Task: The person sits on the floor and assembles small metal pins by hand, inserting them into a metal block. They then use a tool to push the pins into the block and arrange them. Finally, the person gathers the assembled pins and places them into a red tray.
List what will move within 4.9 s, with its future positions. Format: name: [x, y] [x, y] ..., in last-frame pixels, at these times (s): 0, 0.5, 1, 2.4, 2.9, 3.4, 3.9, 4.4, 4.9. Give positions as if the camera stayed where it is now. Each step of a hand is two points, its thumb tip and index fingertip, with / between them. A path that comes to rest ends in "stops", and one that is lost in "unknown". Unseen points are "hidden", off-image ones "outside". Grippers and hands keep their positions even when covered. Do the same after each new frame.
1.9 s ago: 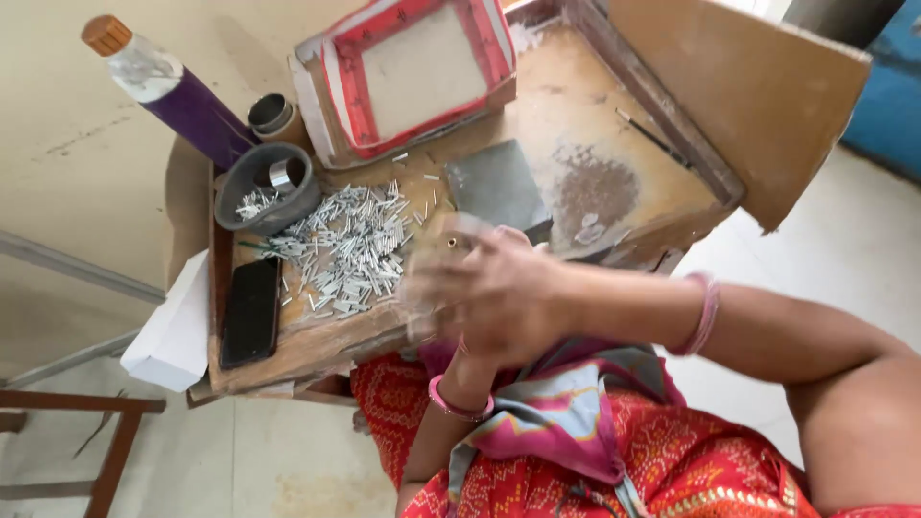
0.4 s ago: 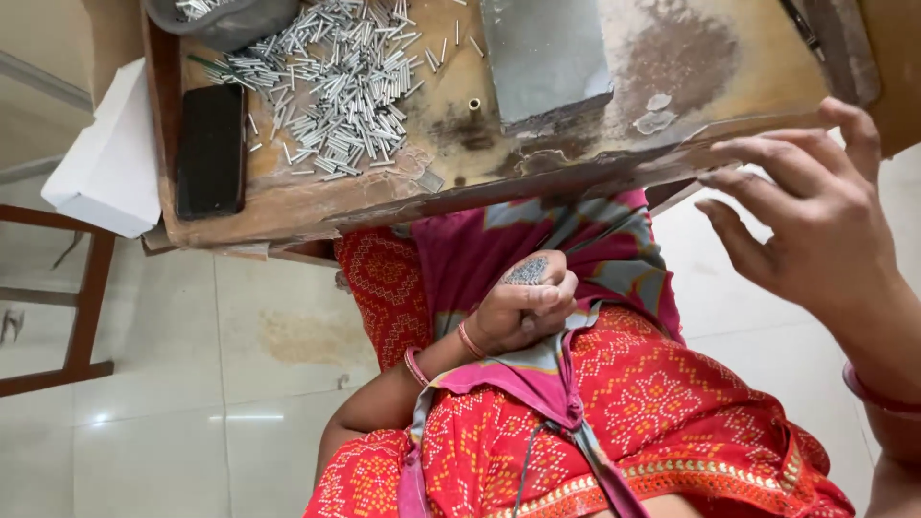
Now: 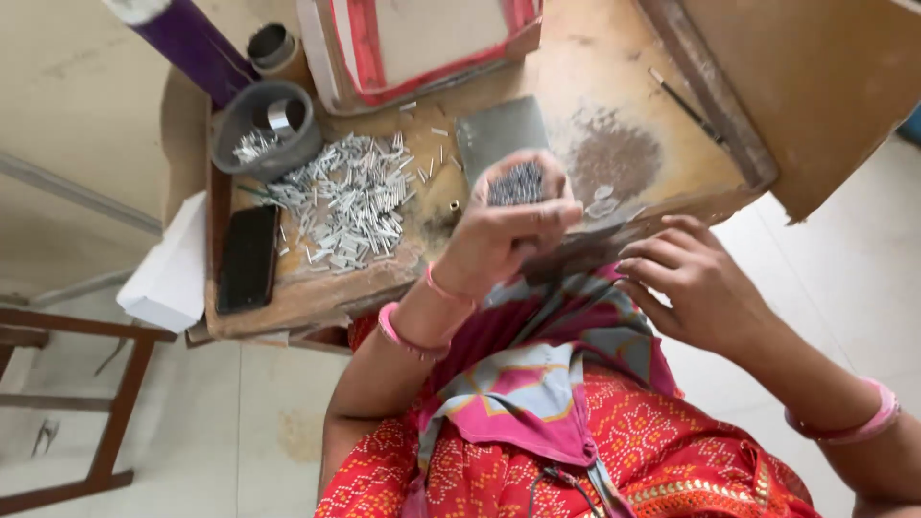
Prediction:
bundle of metal pins: [515, 184] outside outside [498, 20] [496, 22] [494, 23] [481, 38] [480, 46] [489, 31]
left hand: [569, 212]/[544, 204] outside outside [545, 43]/[534, 29] [530, 56]/[529, 55] [530, 53]/[526, 37] [530, 66]/[522, 42] [527, 72]/[515, 50] [533, 60]/[513, 42]
right hand: [621, 286]/[624, 273] [646, 295]/[644, 282] outside outside outside outside [465, 7]/outside [477, 17]/[482, 4] outside

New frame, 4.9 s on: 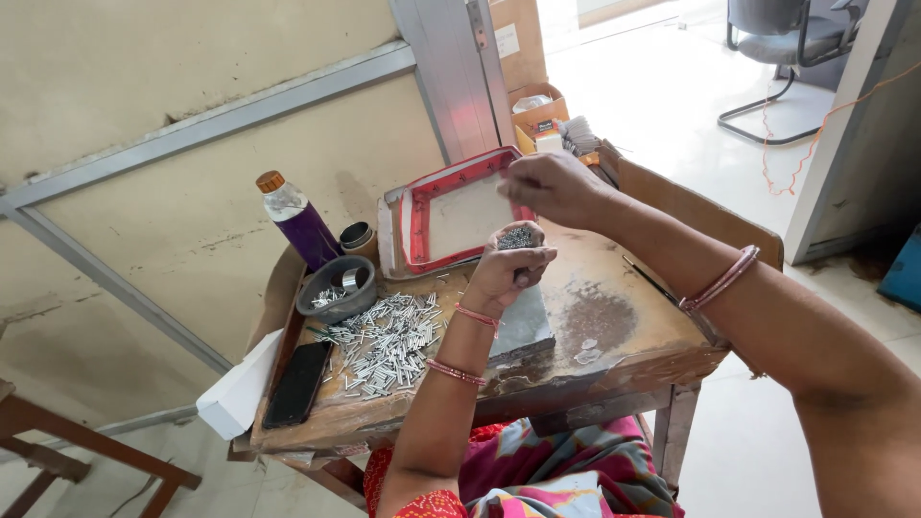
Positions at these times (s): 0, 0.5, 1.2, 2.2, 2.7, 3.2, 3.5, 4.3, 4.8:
bundle of metal pins: [518, 237] [504, 236] [496, 248] hidden hidden hidden hidden hidden hidden
red-edged cardboard tray: [465, 211] [465, 211] [465, 211] [492, 147] [496, 163] [486, 179] [491, 169] stops
left hand: [548, 254]/[535, 243] [540, 249]/[534, 242] [529, 263]/[521, 248] [426, 264]/[424, 263] [426, 270]/[425, 268] [435, 258]/[447, 246] [416, 237]/[421, 230] [427, 248]/[447, 241] [439, 250]/[444, 246]
right hand: [505, 191]/[524, 199] [494, 219]/[502, 213] [481, 227]/[497, 223] [573, 185]/[564, 188] [576, 188]/[568, 191] stops

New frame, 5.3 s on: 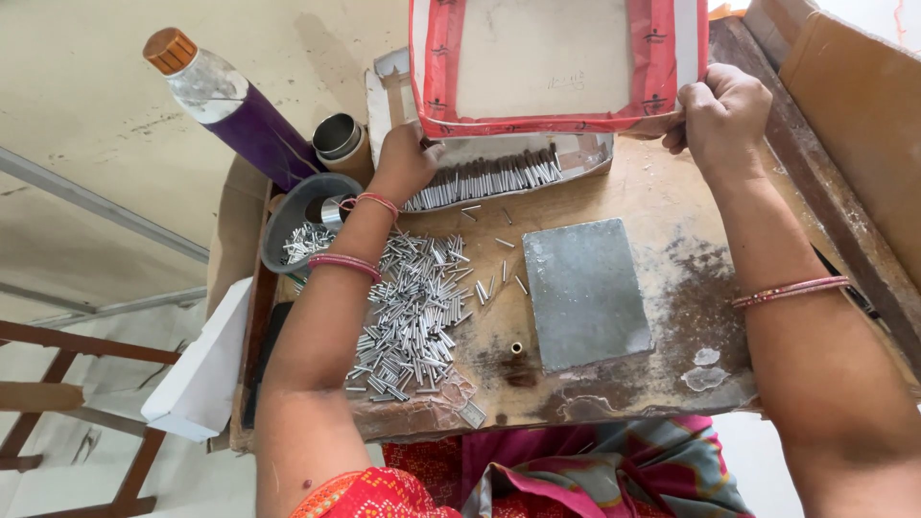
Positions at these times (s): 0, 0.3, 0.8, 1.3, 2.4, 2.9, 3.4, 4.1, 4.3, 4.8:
red-edged cardboard tray: [550, 48] [563, 58] [560, 64] [557, 57] [557, 57] [557, 57] [563, 44] [506, 93] [507, 116] [428, 149]
single metal pin: hidden hidden hidden [450, 177] [497, 206] hidden hidden hidden hidden hidden
left hand: [444, 148]/[438, 140] [453, 172]/[452, 169] [454, 161]/[444, 157] [442, 160]/[441, 161] [486, 198]/[488, 194] [405, 158]/[370, 134] [400, 161]/[397, 147] [406, 205]/[409, 171] [405, 208]/[419, 176] [270, 189]/[259, 170]
right hand: [690, 84]/[671, 93] [684, 97]/[667, 108] [667, 109]/[653, 118] [623, 111]/[628, 111] [508, 223]/[518, 221] [664, 65]/[686, 53] [667, 98]/[674, 88] [626, 114]/[628, 98] [638, 107]/[636, 100] [659, 113]/[658, 115]

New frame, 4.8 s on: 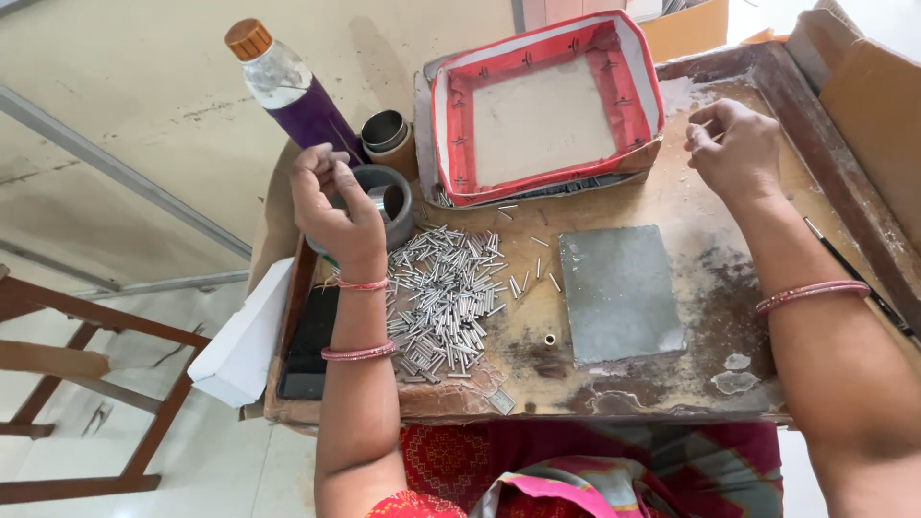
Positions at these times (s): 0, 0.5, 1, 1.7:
left hand: [336, 165]/[329, 147] [316, 173]/[330, 177] [325, 173]/[336, 180] [315, 179]/[326, 189]
right hand: [693, 122]/[691, 124] [693, 115]/[690, 116] [707, 114]/[701, 117] [649, 158]/[631, 137]

